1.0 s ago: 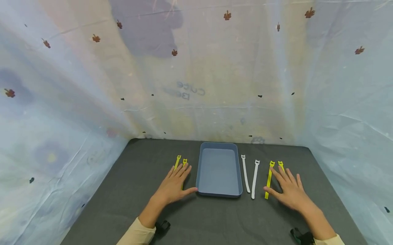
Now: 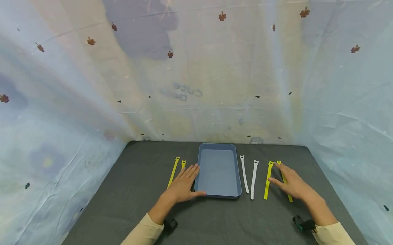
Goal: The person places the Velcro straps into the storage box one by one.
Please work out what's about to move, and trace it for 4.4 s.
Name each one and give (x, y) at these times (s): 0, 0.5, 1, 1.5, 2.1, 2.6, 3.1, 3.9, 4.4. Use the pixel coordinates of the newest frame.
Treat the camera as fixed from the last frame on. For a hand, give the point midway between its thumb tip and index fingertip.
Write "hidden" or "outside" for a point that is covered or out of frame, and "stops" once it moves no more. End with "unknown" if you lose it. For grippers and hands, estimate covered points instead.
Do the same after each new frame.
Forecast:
yellow Velcro strap: (285, 181) (285, 181) (285, 182) (284, 181) (285, 181) (285, 181) (286, 181) (277, 180) (263, 178)
right hand: (270, 173) (274, 169) (279, 165) (279, 165) (279, 167) (279, 168) (281, 167) (272, 161) (259, 157)

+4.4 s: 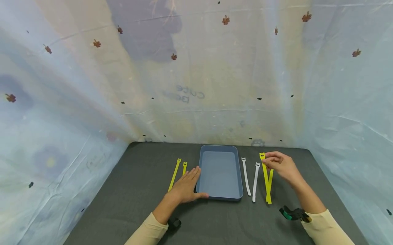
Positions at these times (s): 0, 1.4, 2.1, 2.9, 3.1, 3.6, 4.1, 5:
yellow Velcro strap: (266, 179) (227, 169) (214, 169) (206, 172) (205, 172) (204, 175) stops
right hand: (262, 159) (226, 152) (213, 153) (205, 158) (204, 158) (203, 161) (203, 161) (206, 158)

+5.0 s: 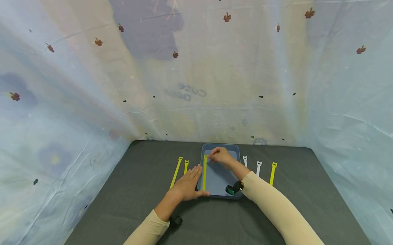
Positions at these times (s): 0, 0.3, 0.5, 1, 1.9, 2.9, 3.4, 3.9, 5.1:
right hand: (207, 157) (214, 154) (222, 153) (238, 155) (262, 159) (277, 161) (276, 165) stops

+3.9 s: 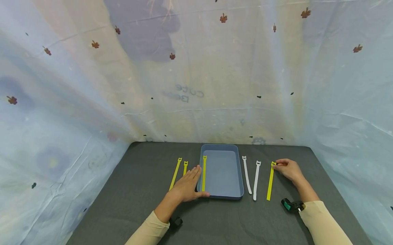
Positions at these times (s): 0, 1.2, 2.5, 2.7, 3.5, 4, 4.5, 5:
yellow Velcro strap: (271, 181) (270, 184) (268, 178) (267, 177) (255, 171) (241, 169) (227, 168) (218, 169)
right hand: (274, 165) (273, 167) (265, 157) (264, 155) (255, 151) (242, 149) (227, 150) (218, 151)

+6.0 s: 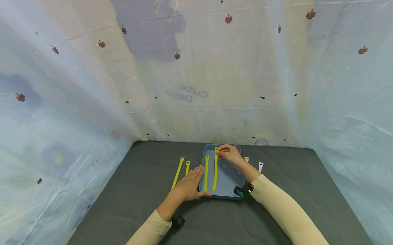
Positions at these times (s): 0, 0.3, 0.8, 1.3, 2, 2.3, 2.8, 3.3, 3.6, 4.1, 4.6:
right hand: (215, 152) (213, 154) (211, 157) (211, 158) (210, 159) (211, 158) (214, 156) (220, 153) (224, 152) (233, 153) (243, 154)

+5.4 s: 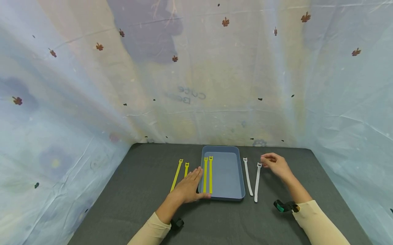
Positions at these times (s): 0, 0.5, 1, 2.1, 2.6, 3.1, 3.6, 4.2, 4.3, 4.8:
white Velcro strap: (257, 182) (257, 182) (257, 182) (257, 182) (257, 183) (257, 180) (258, 179) (260, 175) (259, 174) (261, 169)
right hand: (259, 158) (262, 160) (262, 163) (258, 167) (259, 168) (262, 166) (262, 162) (263, 154) (264, 153) (267, 147)

